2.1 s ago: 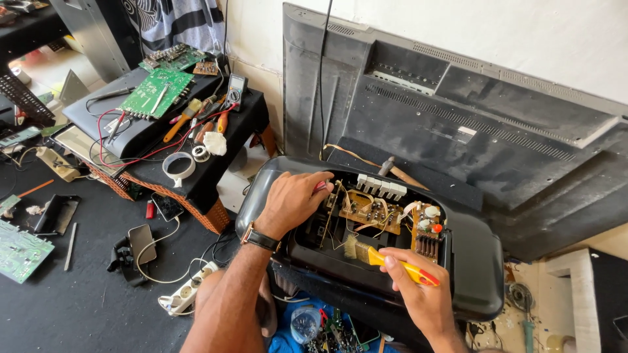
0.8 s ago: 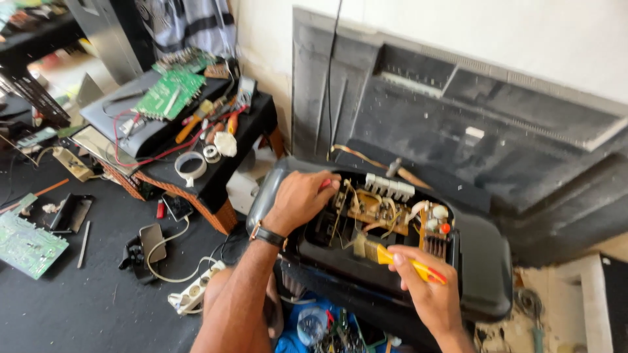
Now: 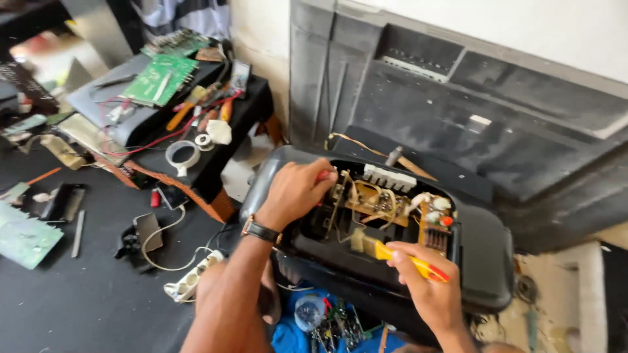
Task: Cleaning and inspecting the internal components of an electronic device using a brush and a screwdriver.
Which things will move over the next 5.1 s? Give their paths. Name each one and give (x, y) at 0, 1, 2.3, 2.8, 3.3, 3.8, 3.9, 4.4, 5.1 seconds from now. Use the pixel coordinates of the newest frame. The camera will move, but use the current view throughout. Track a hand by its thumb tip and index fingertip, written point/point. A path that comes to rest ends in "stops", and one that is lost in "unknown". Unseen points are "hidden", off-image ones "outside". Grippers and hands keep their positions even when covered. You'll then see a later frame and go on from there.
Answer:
yellow paintbrush with red tip: (396, 256) (398, 258) (398, 257) (399, 261) (400, 265) (451, 263) (505, 247) (509, 261) (472, 286)
left hand: (331, 177)/(328, 176) (332, 175)/(328, 165) (335, 176)/(334, 165) (337, 179)/(335, 169) (339, 181)/(337, 170) (341, 183)/(341, 166) (343, 185)/(341, 174) (341, 185)/(342, 175) (338, 185)/(339, 170)
right hand: (398, 257)/(389, 248) (397, 257)/(390, 249) (396, 257)/(390, 247) (398, 262)/(392, 251) (397, 265)/(390, 253) (453, 264)/(443, 252) (508, 242)/(498, 233) (507, 242)/(494, 258) (473, 275)/(470, 288)

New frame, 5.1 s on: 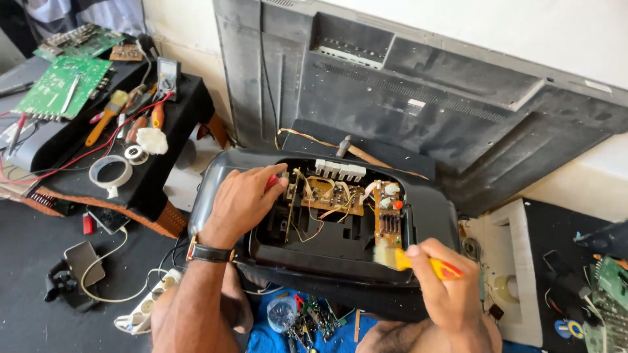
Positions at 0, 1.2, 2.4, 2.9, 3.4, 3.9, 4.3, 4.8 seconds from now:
yellow paintbrush with red tip: (417, 261) (356, 211) (349, 149) (422, 165) (472, 172) (435, 159) (365, 142) (381, 163)
red-handled screwdriver: (272, 181) (269, 179) (260, 179) (256, 183) (257, 183) (255, 181) stops
left hand: (281, 183)/(281, 167) (281, 180)/(282, 166) (270, 181)/(272, 175) (266, 184)/(269, 176) (267, 183)/(272, 175) (266, 182)/(269, 175) (262, 178)/(261, 176) (261, 180)/(261, 177)
right hand: (417, 250)/(415, 263) (350, 213)/(345, 206) (343, 143)/(347, 147) (420, 153)/(426, 159) (472, 152)/(479, 167) (432, 144)/(439, 159) (358, 133)/(363, 142) (369, 161)/(361, 153)

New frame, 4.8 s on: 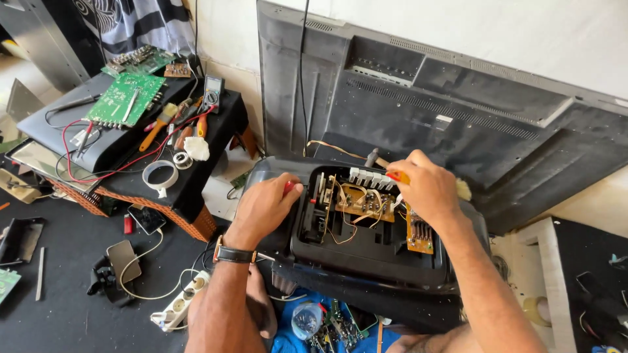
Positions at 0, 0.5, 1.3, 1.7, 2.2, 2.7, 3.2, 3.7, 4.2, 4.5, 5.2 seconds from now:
yellow paintbrush with red tip: (410, 179) (406, 190) (420, 195) (420, 186) (399, 175) (396, 178) (426, 182) (371, 191) (362, 215) (402, 222) (374, 236)
right hand: (398, 177)/(391, 169) (391, 190)/(387, 183) (404, 184)/(399, 172) (411, 178)/(400, 168) (385, 165)/(371, 161) (374, 180)/(359, 175) (415, 157)/(414, 152) (366, 183)/(364, 189) (357, 207)/(352, 212) (404, 213)/(391, 214) (376, 221)/(360, 229)

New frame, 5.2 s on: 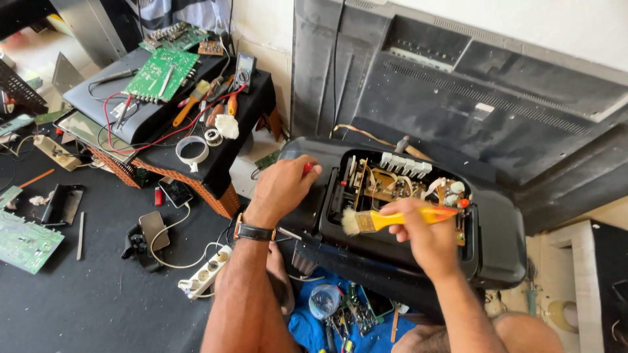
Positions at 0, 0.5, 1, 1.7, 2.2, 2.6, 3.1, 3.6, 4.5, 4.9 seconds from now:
yellow paintbrush with red tip: (398, 218) (386, 215) (376, 224) (413, 194) (410, 202) (424, 207) (481, 212) (480, 214) (483, 212) (481, 208)
red-handled screwdriver: (307, 168) (309, 169) (314, 169) (317, 172) (337, 185) (339, 188) (343, 191) (342, 193) stops
left hand: (315, 171)/(314, 166) (316, 173)/(317, 164) (320, 172)/(323, 164) (324, 174)/(323, 169) (337, 189)/(335, 182) (342, 193)/(338, 188) (339, 193)/(341, 191) (344, 196)/(344, 189) (340, 198)/(340, 197) (341, 200)/(340, 198)
right hand: (401, 203)/(383, 210) (378, 220)/(368, 208) (357, 226)/(369, 232) (393, 202)/(399, 195) (391, 207)/(396, 205) (402, 212)/(405, 208) (455, 209)/(454, 204) (457, 212)/(457, 206) (467, 212)/(468, 214) (465, 208)/(469, 210)

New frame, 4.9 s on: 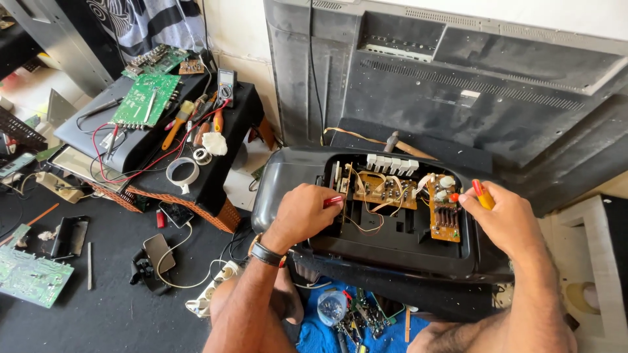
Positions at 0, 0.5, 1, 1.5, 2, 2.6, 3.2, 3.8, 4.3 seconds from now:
yellow paintbrush with red tip: (485, 199) (484, 199) (498, 200) (516, 207) (489, 208) (482, 215) (482, 215) (480, 218) (488, 218)
red-handled screwdriver: (333, 201) (335, 201) (323, 192) (317, 185) (327, 188) (328, 177) stops
left hand: (335, 207)/(335, 204) (338, 208)/(333, 210) (331, 194)/(332, 192) (318, 188)/(316, 187) (328, 189)/(329, 173) (328, 180)/(333, 162) (328, 183)/(329, 166) (332, 177)/(335, 164) (329, 181)/(334, 156)
right hand: (467, 201)/(472, 202) (466, 200)/(471, 202) (477, 200)/(475, 202) (548, 180)/(508, 192) (520, 176)/(482, 201) (510, 177)/(474, 206) (508, 179)/(473, 207) (508, 180)/(473, 208) (520, 181)/(480, 208)

